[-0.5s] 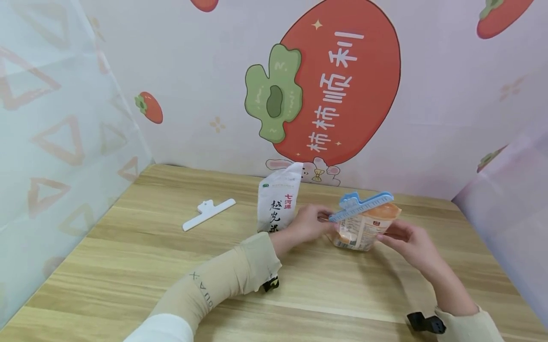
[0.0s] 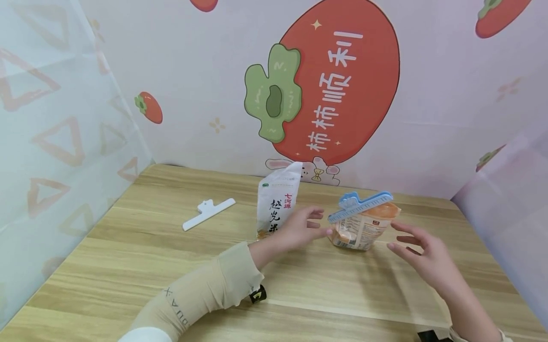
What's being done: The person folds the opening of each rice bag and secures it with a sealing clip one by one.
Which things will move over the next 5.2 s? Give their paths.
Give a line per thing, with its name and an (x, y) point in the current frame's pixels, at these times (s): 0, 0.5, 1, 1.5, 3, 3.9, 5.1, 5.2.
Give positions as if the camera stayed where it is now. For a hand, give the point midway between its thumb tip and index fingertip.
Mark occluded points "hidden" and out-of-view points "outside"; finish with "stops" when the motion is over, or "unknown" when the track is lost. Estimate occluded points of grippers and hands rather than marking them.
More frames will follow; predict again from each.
white rice bag with black calligraphy: (277, 203) (277, 203) (277, 203) (277, 203) (277, 205) (279, 209) (288, 231) (289, 233)
left hand: (329, 220) (304, 223) (268, 204) (252, 189) (264, 211) (264, 216) (272, 237) (273, 239)
right hand: (391, 234) (376, 240) (350, 232) (328, 221) (287, 210) (288, 216) (297, 238) (298, 241)

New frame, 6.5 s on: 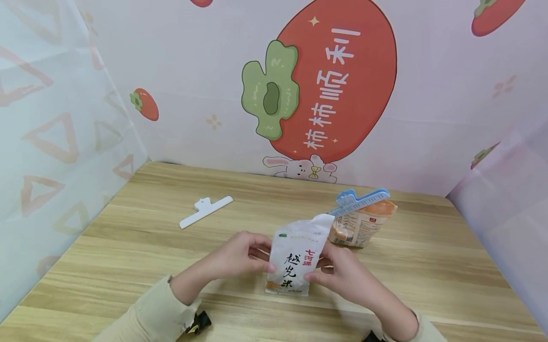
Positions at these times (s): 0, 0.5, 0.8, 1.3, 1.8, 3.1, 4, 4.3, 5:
left hand: (278, 264) (283, 242) (288, 226) (294, 227) (295, 229) (298, 230) (299, 238) (297, 240) (290, 243)
right hand: (304, 266) (308, 246) (308, 222) (302, 221) (302, 223) (305, 230) stops

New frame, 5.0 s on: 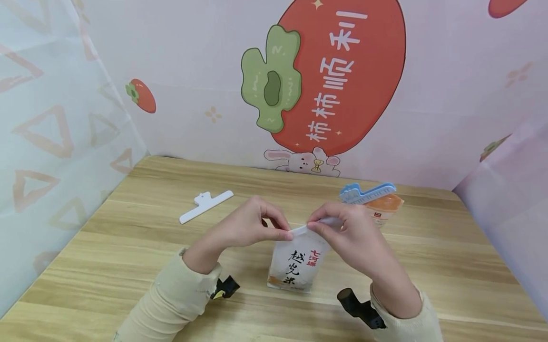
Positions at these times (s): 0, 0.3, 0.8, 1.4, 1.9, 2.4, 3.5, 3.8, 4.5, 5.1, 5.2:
left hand: (292, 240) (293, 241) (300, 235) (289, 241) (287, 246) (288, 244) (222, 203) (211, 197) (210, 196) (205, 197) (204, 199)

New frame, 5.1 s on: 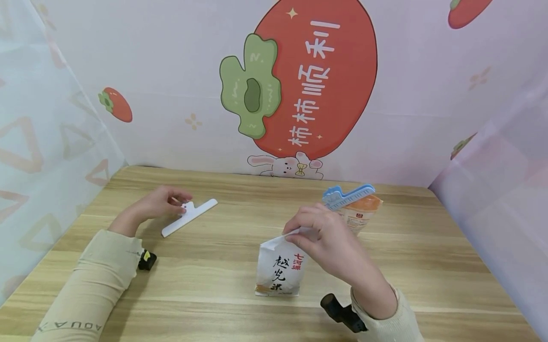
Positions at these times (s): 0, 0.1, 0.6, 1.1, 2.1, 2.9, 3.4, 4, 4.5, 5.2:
white sealing clip: (189, 216) (189, 215) (189, 218) (192, 219) (197, 218) (209, 227) (221, 241) (232, 252) (239, 254) (243, 258)
left hand: (188, 206) (187, 207) (187, 211) (190, 210) (195, 212) (206, 223) (216, 237) (227, 247) (232, 250) (236, 253)

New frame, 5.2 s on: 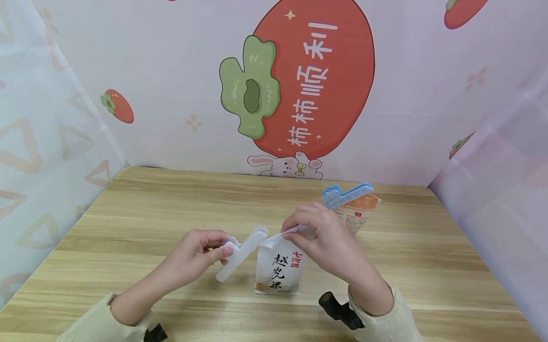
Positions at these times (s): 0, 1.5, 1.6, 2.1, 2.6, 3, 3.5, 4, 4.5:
white sealing clip: (241, 254) (248, 251) (248, 251) (253, 248) (254, 247) (255, 246) (262, 243) (270, 239) (275, 236)
left hand: (235, 251) (243, 255) (244, 254) (248, 252) (249, 251) (251, 250) (257, 248) (265, 242) (270, 240)
right hand: (283, 238) (284, 237) (284, 237) (283, 237) (298, 234) (300, 239) stops

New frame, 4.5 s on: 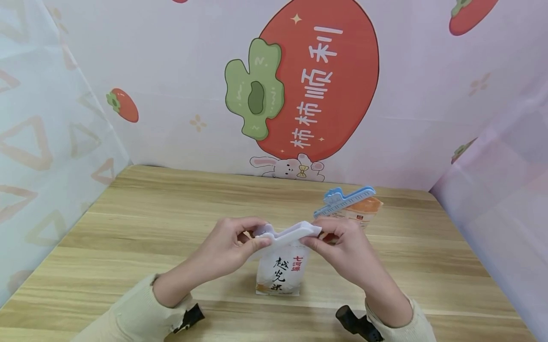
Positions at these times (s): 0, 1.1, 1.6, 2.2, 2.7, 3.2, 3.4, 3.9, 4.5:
white rice bag with black calligraphy: (283, 261) (282, 261) (283, 261) (284, 259) (284, 259) (284, 259) (284, 257) (279, 251) (272, 239)
white sealing clip: (278, 237) (289, 233) (293, 234) (290, 229) (290, 229) (290, 230) (289, 227) (283, 221) (275, 209)
left hand: (273, 241) (284, 235) (276, 241) (261, 257) (263, 268) (264, 267) (264, 266) (260, 260) (253, 249)
right hand: (301, 241) (302, 240) (302, 247) (307, 253) (301, 267) (294, 270) (294, 268) (289, 262) (283, 248)

